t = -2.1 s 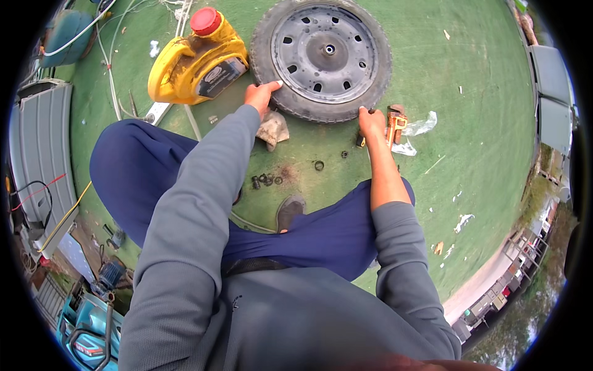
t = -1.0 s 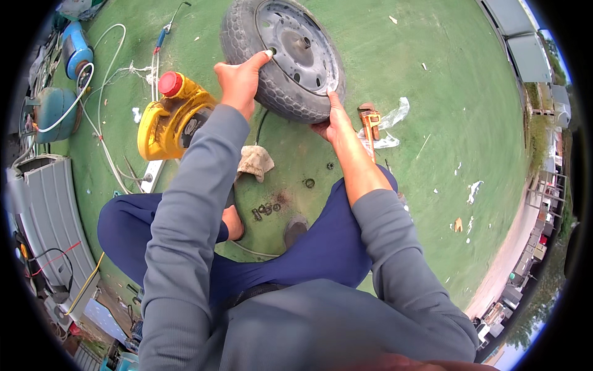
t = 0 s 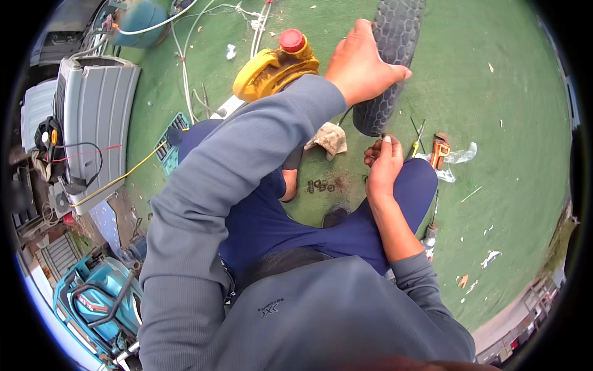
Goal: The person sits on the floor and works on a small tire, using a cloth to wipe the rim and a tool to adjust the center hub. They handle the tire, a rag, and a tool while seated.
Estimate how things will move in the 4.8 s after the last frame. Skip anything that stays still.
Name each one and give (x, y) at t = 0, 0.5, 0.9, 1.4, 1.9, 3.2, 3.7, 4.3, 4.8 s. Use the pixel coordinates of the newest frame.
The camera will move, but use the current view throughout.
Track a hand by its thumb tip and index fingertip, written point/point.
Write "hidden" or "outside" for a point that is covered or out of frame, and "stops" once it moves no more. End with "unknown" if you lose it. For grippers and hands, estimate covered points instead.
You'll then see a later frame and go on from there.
small wheel with black tire and grey rim: (391, 58) (415, 74) (419, 82) (423, 81) (423, 86) (424, 91) (424, 106) (425, 107) (415, 105)
left hand: (412, 79)/(381, 35) (432, 185)/(432, 124) (353, 210)/(369, 180) (351, 198)/(366, 174) (348, 198)/(363, 176) (346, 203)/(357, 175) (347, 206)/(359, 175) (344, 199)/(357, 176) (365, 184)/(364, 165)
right hand: (397, 132)/(387, 129) (456, 7)/(461, 8) (469, 35)/(468, 32) (477, 45)/(477, 41) (483, 63)/(482, 58) (478, 94)/(482, 87) (465, 151)/(478, 143) (488, 123)/(489, 110) (485, 82)/(485, 73)

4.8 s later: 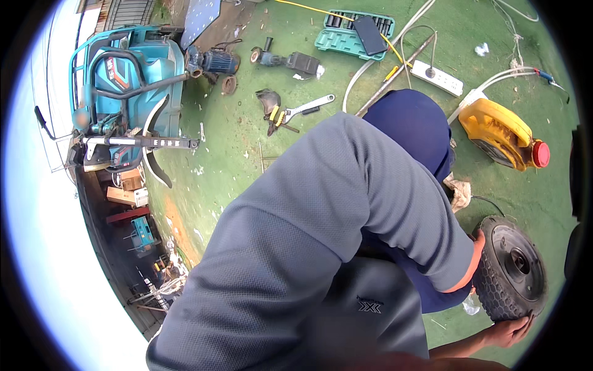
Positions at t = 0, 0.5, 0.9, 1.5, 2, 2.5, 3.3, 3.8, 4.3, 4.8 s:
small wheel with black tire and grey rim: (510, 269) (523, 271) (528, 269) (531, 283) (540, 272) (537, 277) (544, 277) (516, 264) (494, 238) (517, 266)
left hand: (446, 267)/(457, 254) (465, 272)/(477, 257) (462, 272)/(479, 254) (481, 265)/(497, 243) (513, 251)/(516, 230) (493, 263)/(506, 242) (496, 307)/(511, 292) (471, 331)/(488, 317) (439, 309)/(455, 298) (439, 304)/(452, 293)

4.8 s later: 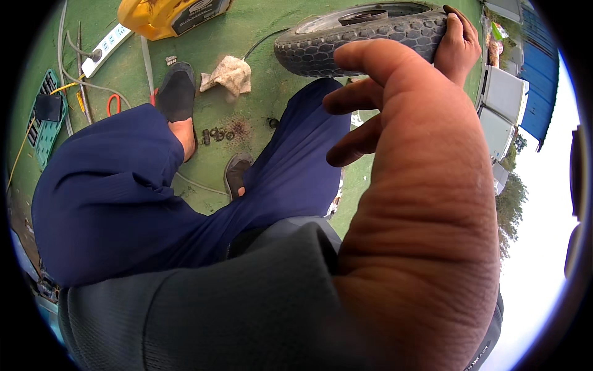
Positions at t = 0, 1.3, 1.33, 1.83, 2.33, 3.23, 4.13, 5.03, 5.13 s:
small wheel with black tire and grey rim: (357, 37) (358, 63) (359, 64) (356, 52) (380, 27) (386, 33) (398, 8) outside outside
left hand: (317, 213)/(315, 177) (265, 176)/(272, 156) (265, 176)/(272, 157) (271, 148)/(285, 111) (368, 41)/outside (392, 39)/outside (364, 35)/(348, 7) outside outside
right hand: (450, 16)/(443, 7) (420, 97)/(425, 81) (420, 98)/(425, 82) (424, 76)/(428, 60) (437, 17)/(437, 13) (297, 94)/(296, 91) outside outside outside

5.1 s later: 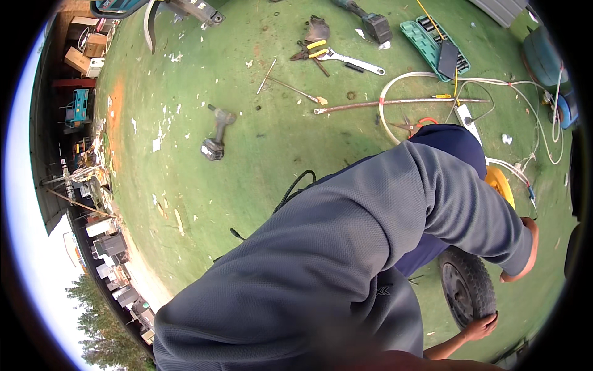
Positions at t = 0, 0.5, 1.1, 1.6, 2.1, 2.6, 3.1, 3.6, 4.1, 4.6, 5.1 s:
small wheel with black tire and grey rim: (467, 288) (466, 293) (461, 302) (459, 301) (466, 291) (469, 292) (464, 300) (453, 273) (451, 258) stops
left hand: (500, 276)/(509, 257) (512, 259)/(516, 245) (489, 284)/(497, 267) (473, 295)/(484, 280) (462, 298)/(489, 284) (466, 310)/(497, 300) (465, 309)/(494, 294) (468, 248)/(466, 237) (455, 235)/(454, 219) (446, 234)/(452, 212) (444, 236)/(451, 214)
right hand: (495, 316)/(498, 312) (498, 317)/(495, 319) (489, 327)/(486, 330) (471, 342)/(465, 342) (472, 344)/(469, 342) (443, 272)/(452, 247) (435, 287)/(440, 270) (434, 281)/(410, 281) (423, 257)/(409, 260) (367, 280)/(360, 285) (378, 293)/(372, 291)

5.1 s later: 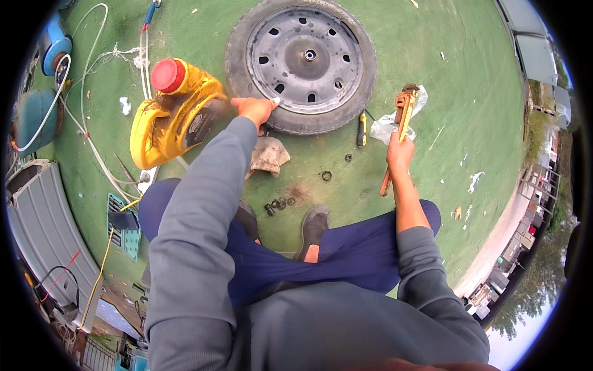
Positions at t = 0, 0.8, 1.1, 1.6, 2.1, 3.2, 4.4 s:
orange pipe wrench: (401, 130) (338, 84) (333, 83) (332, 78) (339, 78) (350, 59) (341, 60)
left hand: (278, 100)/(248, 104) (281, 101)/(242, 105) (281, 101)/(239, 104) (280, 101)/(244, 104) (278, 98)/(241, 102) (277, 98)/(230, 101) (276, 100)/(230, 101)
right hand: (393, 133)/(394, 139) (342, 95)/(342, 108) (337, 90)/(337, 105) (334, 87)/(337, 101) (342, 83)/(344, 99) (346, 81)/(343, 97) (343, 71)/(347, 92)

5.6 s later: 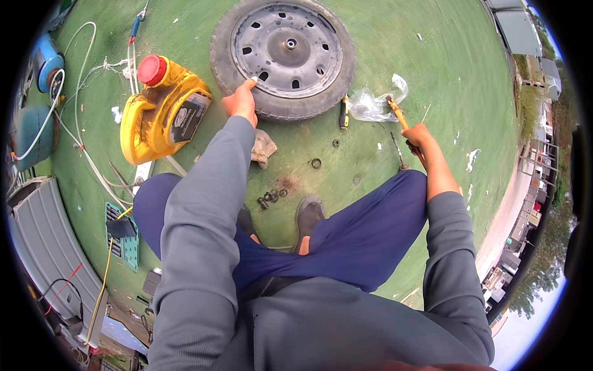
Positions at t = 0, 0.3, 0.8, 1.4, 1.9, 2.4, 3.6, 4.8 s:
small wheel with black tire and grey rim: (283, 54) (301, 43) (298, 47) (312, 49) (312, 51) (316, 56) (320, 57) (399, 104)
left hand: (254, 79)/(239, 92) (279, 51)/(236, 66) (287, 26)/(221, 27) (299, 59)/(240, 38) (293, 78)/(238, 54) (310, 103)/(255, 65) (311, 110)/(251, 65) (397, 207)/(415, 178)
right hand: (401, 128)/(406, 139) (384, 100)/(392, 95) (365, 96)/(373, 88) (349, 86)/(355, 77) (350, 88)/(356, 79) (348, 77)/(351, 68) (364, 59)/(367, 54) (487, 141)/(476, 123)

